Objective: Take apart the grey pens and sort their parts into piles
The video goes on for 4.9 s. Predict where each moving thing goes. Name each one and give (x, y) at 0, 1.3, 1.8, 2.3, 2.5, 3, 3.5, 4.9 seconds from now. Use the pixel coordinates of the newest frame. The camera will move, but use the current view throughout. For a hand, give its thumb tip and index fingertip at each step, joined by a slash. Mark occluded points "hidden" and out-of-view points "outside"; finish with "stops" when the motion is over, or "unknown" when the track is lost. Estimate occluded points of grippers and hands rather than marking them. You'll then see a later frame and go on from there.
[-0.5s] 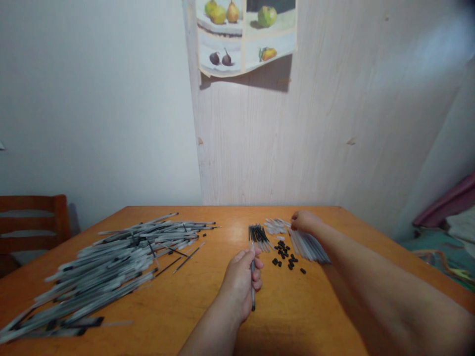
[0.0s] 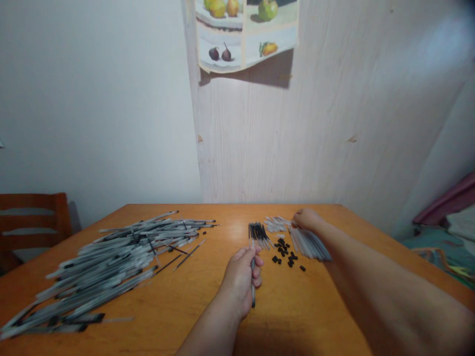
grey pen barrel: (253, 278) (260, 253) (257, 249) (256, 250) (256, 250) (254, 251) (254, 251) (243, 251)
black pen end plug: (253, 305) (270, 281) (273, 270) (274, 268) (273, 267) (273, 269) (273, 269) (289, 250)
left hand: (255, 248)/(259, 250) (260, 247)/(262, 241) (261, 246)/(259, 247) (260, 245)/(258, 249) (260, 245)/(257, 249) (258, 244)/(256, 250) (259, 244)/(255, 252) (246, 242)/(244, 250)
right hand: (296, 219)/(296, 224) (268, 273)/(266, 286) (269, 274)/(278, 281) (269, 270)/(277, 282) (269, 270)/(278, 281) (269, 271)/(276, 277) (269, 272)/(277, 276) (293, 254)/(291, 255)

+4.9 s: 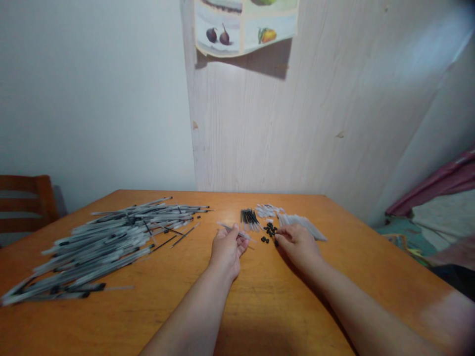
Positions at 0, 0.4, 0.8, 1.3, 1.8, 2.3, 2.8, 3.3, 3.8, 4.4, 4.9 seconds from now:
grey pen barrel: (235, 231) (235, 232) (235, 233) (237, 233) (210, 225) (216, 226) (217, 225) (219, 225) (219, 225) (219, 225) (226, 225)
black ink refill: (240, 237) (240, 238) (240, 238) (244, 237) (258, 235) (259, 224) (254, 219) (254, 219) (254, 219) (253, 220) hidden
left hand: (237, 224)/(235, 231) (237, 225)/(236, 231) (237, 226)/(236, 232) (240, 226)/(238, 231) (214, 216)/(212, 225) (222, 218)/(220, 226) (224, 218)/(222, 226) (224, 217)/(223, 226) (225, 218)/(223, 226) (225, 218)/(224, 226) (233, 220)/(230, 226)
right hand: (279, 236)/(278, 237) (275, 240)/(274, 239) (275, 236)/(274, 239) (263, 248)/(264, 253) (278, 245)/(279, 250) (270, 230)/(273, 236) (260, 226)/(262, 226) (258, 226)/(260, 225) (258, 226)/(260, 224) (258, 225)/(261, 227) (242, 235)/(246, 243)

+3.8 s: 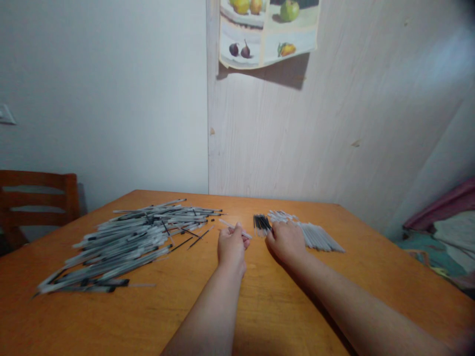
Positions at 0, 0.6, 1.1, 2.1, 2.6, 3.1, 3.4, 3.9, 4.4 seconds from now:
grey pen barrel: (235, 228) (235, 229) (242, 229) (324, 233) (323, 235) (324, 235) (323, 234) (329, 236) hidden
left hand: (240, 222)/(239, 230) (241, 222)/(239, 230) (249, 224)/(246, 230) (257, 230)/(253, 235) (259, 230)/(255, 236) (258, 231)/(254, 235) (260, 231)/(255, 236) (258, 230)/(253, 235) (253, 229)/(247, 239)
right hand: (273, 231)/(274, 230) (273, 231)/(275, 233) (258, 240)/(262, 248) (332, 245)/(335, 252) (328, 245)/(331, 251) (325, 245)/(330, 252) (325, 247)/(330, 252) (337, 234)/(340, 249) (325, 238)/(326, 253)

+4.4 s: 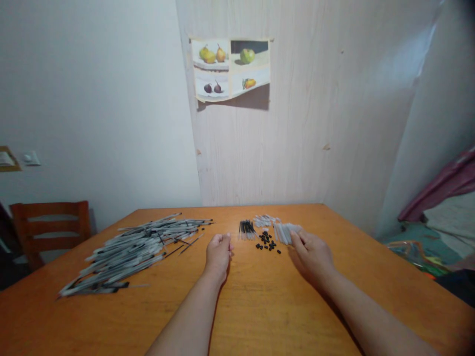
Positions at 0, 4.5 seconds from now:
left hand: (232, 233)/(229, 242) (147, 262)/(153, 256)
right hand: (294, 235)/(297, 248) (267, 265)/(279, 271)

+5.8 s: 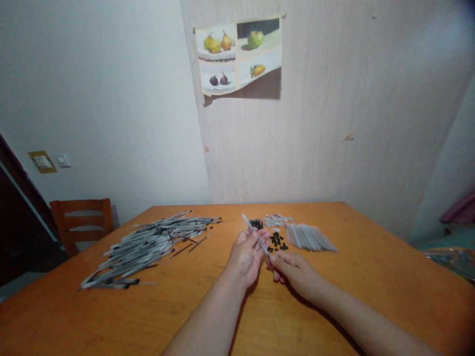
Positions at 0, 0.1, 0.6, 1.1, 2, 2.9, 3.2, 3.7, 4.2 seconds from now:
grey pen barrel: (259, 240) (259, 239) (262, 255) (277, 276) (280, 274) (279, 273) (272, 267) (261, 263) (263, 262)
translucent pen cap: (247, 221) (246, 219) (258, 227) (281, 245) (288, 245) (304, 233) (302, 235) (311, 232) (297, 216)
left hand: (257, 234)/(255, 231) (258, 234)/(256, 232) (260, 233)/(265, 234) (289, 253)/(286, 260) (292, 252)/(294, 257) (292, 258)/(295, 262) (284, 251)/(286, 252) (265, 238)/(268, 240) (261, 235)/(269, 242)
right hand: (271, 257)/(271, 271) (270, 257)/(271, 270) (279, 249)/(278, 263) (287, 242)/(283, 254) (290, 238)/(284, 249) (307, 227)/(303, 233) (304, 231)/(300, 236) (304, 229)/(307, 229) (295, 217)/(296, 221)

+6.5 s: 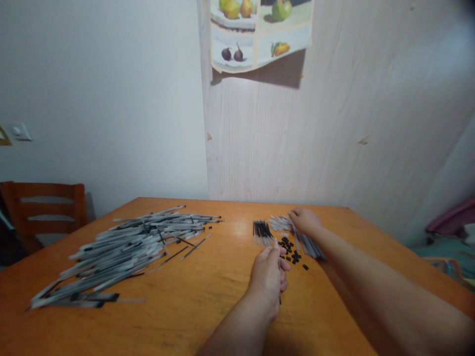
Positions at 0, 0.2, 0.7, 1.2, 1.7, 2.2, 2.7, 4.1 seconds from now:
grey pen barrel: (279, 275) (280, 276) (277, 267) (276, 258) (283, 250) (278, 252) (274, 256) (271, 252)
left hand: (277, 245)/(284, 252) (280, 247)/(285, 252) (274, 244)/(277, 246) (267, 236)/(273, 237) (285, 239)/(288, 240) (279, 241)/(282, 244) (274, 242)/(275, 247) (273, 245)/(272, 246)
right hand: (290, 212)/(290, 219) (291, 216)/(291, 224) (292, 262)/(302, 277) (282, 276)/(287, 291) (292, 276)/(294, 286) (294, 269)/(297, 283) (283, 274)/(295, 281) (293, 262)/(293, 279)

